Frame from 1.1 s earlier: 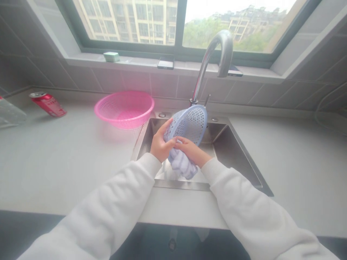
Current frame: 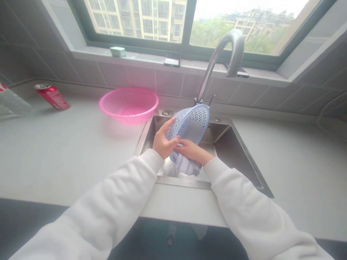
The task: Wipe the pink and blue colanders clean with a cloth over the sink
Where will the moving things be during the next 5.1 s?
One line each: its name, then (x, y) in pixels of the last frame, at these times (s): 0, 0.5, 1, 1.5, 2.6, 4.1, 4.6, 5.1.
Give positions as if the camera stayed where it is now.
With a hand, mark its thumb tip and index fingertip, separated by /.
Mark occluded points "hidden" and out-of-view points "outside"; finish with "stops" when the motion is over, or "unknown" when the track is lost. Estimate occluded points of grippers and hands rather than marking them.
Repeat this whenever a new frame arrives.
blue plastic colander: (190, 127) (190, 141) (198, 127) (192, 128) (191, 137) (192, 124) stops
lavender striped cloth: (185, 163) (185, 162) (186, 159) (187, 156) (185, 162) stops
left hand: (178, 138)/(176, 119) (180, 132)/(181, 122) (194, 161)/(190, 125) (180, 136)/(177, 119) (185, 134)/(180, 124) (179, 136)/(174, 117) (180, 137)/(174, 118) (184, 140)/(179, 119)
right hand: (172, 148)/(170, 146) (176, 139)/(171, 137) unknown

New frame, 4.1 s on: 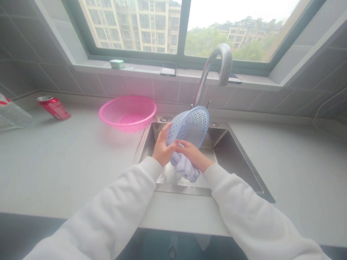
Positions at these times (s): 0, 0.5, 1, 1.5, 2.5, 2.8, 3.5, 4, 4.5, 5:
blue plastic colander: (189, 129) (190, 131) (189, 130) (190, 132) (189, 137) (194, 130) (186, 138) (185, 139) (187, 137) (188, 136)
lavender striped cloth: (185, 167) (186, 168) (185, 168) (185, 170) hidden hidden (186, 176) (188, 177) (186, 173) (185, 171)
left hand: (177, 141)/(172, 123) (178, 142)/(172, 124) (182, 145)/(176, 124) (182, 145)/(178, 126) (182, 148)/(178, 126) (186, 153)/(180, 127) (179, 144)/(172, 126) (178, 142)/(171, 127) (180, 144)/(173, 127) (178, 137)/(168, 125)

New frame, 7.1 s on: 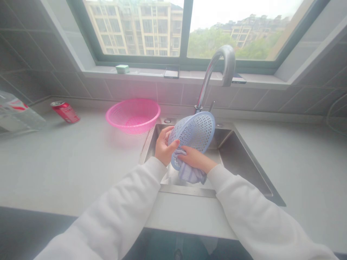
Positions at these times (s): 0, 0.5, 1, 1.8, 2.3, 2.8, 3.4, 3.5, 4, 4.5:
lavender striped cloth: (190, 172) (193, 177) (198, 160) (192, 171) (190, 175) (193, 177) (191, 172) stops
left hand: (180, 140)/(174, 129) (184, 141)/(178, 131) (194, 162)/(188, 132) (186, 149)/(180, 128) (184, 146)/(180, 128) (183, 144)/(177, 128) stops
right hand: (177, 156)/(175, 152) (179, 162)/(175, 160) (194, 134)/(184, 135) (177, 155)/(175, 151) (176, 160)/(173, 157) (177, 162)/(174, 160) (176, 156)/(172, 152) (176, 151)/(172, 147) (176, 156)/(171, 152) (175, 158)/(171, 153)

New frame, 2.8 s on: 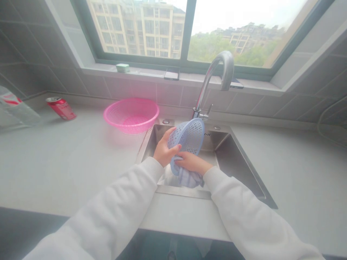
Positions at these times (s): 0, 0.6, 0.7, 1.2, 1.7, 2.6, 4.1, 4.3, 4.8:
blue plastic colander: (188, 140) (189, 136) (190, 135) (187, 135) (186, 137) (186, 148) hidden (187, 136) (194, 137)
lavender striped cloth: (189, 178) (187, 173) (187, 172) (188, 172) (188, 174) (188, 167) (188, 173) (191, 164) (188, 165)
left hand: (181, 145)/(176, 128) (181, 144)/(176, 127) (181, 144)/(177, 127) (180, 144)/(175, 127) (179, 144)/(174, 128) (183, 144)/(182, 132) unknown
right hand: (174, 162)/(171, 160) (173, 156)/(169, 152) (174, 151)/(169, 147) (173, 156)/(168, 152) (172, 158)/(168, 153) (181, 145)/(175, 142) (174, 152)/(170, 148) (182, 140)/(180, 136) unknown

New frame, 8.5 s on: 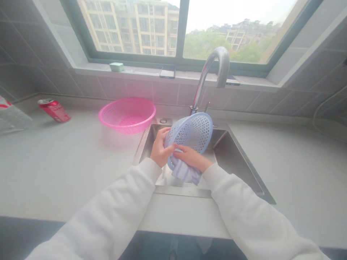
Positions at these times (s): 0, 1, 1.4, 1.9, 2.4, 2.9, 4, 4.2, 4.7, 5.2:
blue plastic colander: (191, 135) (193, 138) (192, 136) (191, 137) (193, 138) (193, 138) (191, 143) (194, 141) (191, 138) (191, 136)
lavender striped cloth: (186, 172) (186, 174) (186, 172) (190, 173) (183, 175) (184, 173) (192, 168) (193, 167) (184, 167) (182, 168)
left hand: (177, 145)/(171, 130) (178, 144)/(171, 130) (178, 144)/(171, 131) (178, 144)/(172, 131) (179, 146)/(173, 133) (180, 147)/(173, 133) (189, 164)/(185, 140) (189, 163)/(184, 137) (179, 143)/(175, 129) (175, 139)/(172, 128)

